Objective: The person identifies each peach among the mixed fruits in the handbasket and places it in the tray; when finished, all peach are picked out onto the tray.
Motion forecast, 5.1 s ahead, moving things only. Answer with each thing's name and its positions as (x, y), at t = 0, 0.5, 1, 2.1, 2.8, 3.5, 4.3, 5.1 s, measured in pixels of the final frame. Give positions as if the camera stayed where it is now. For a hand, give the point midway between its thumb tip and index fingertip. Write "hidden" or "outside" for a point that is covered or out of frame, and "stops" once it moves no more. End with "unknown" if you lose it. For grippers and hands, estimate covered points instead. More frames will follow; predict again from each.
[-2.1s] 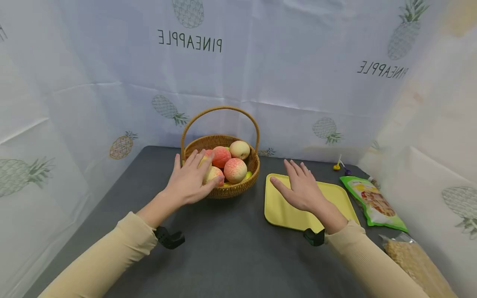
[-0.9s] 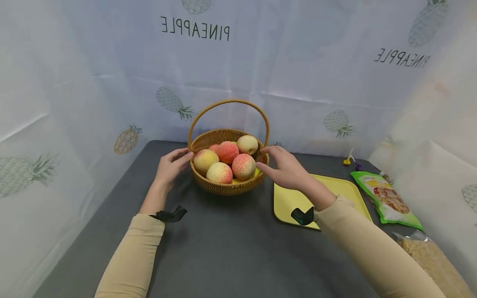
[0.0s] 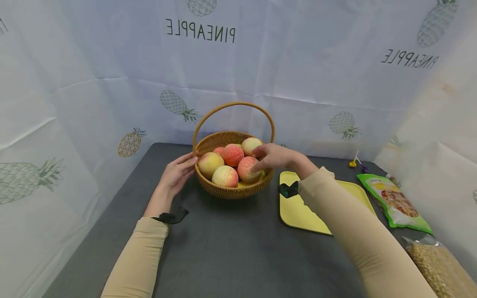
pink and cream peach: (249, 170) (246, 169) (249, 162) (278, 156) (296, 163) (295, 172) (293, 177) (284, 177)
right hand: (251, 163) (244, 168) (248, 161) (273, 153) (290, 160) (293, 170) (294, 173) (283, 152)

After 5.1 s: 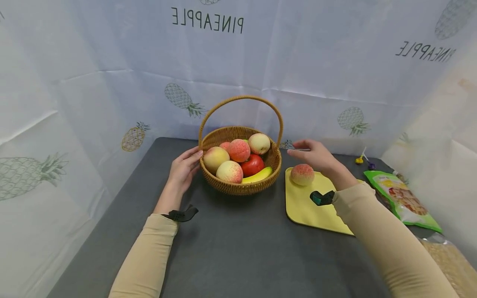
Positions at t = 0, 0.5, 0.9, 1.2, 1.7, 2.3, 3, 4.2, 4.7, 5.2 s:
pale yellow peach with red blush: (230, 173) (230, 173) (230, 173) (230, 173) (230, 173) (231, 173) (242, 164) (288, 151) (314, 156) (324, 162)
right hand: (291, 149) (273, 149) (260, 155) (248, 160) (236, 166) (227, 171) (239, 164) (288, 153) (310, 156) (323, 163)

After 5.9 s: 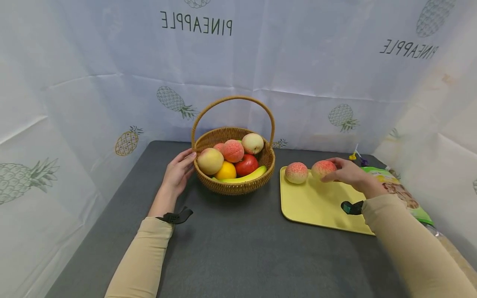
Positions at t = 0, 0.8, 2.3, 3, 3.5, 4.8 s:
right hand: (325, 171) (326, 176) (307, 158) (274, 148) (254, 141) (252, 142)

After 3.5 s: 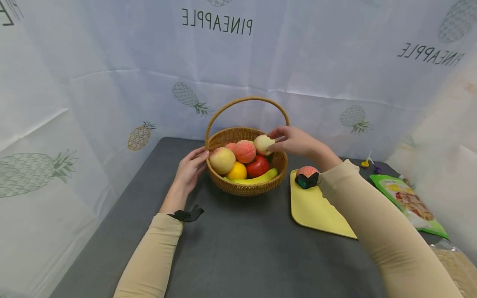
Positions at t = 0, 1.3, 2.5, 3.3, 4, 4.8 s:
cream peach with pink top: (264, 145) (264, 145) (271, 154) (296, 154) (319, 157) (345, 169)
right hand: (268, 143) (265, 143) (271, 154) (290, 152) (314, 158) (342, 167)

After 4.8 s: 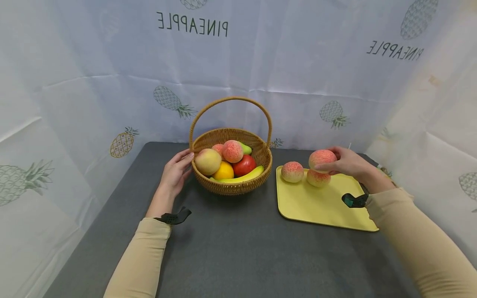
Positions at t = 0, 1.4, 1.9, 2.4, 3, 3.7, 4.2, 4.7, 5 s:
cream peach with pink top: (323, 161) (346, 177) (347, 178) (343, 176) stops
right hand: (322, 161) (349, 178) (355, 179) unknown

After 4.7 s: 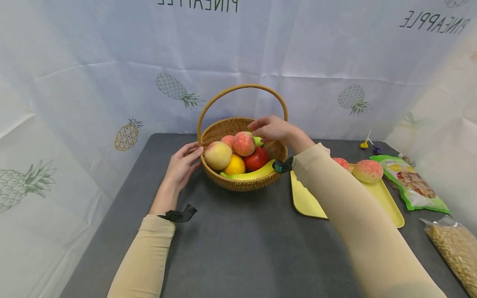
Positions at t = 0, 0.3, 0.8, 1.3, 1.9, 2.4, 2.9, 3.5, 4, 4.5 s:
reddish pink peach: (244, 143) (244, 144) (243, 144) (245, 145) (245, 146) (250, 141) (263, 146) (281, 153) (296, 170) (312, 189)
right hand: (250, 131) (244, 136) (244, 139) (246, 140) (243, 143) (248, 139) (260, 143) (279, 152) (297, 171) (314, 187)

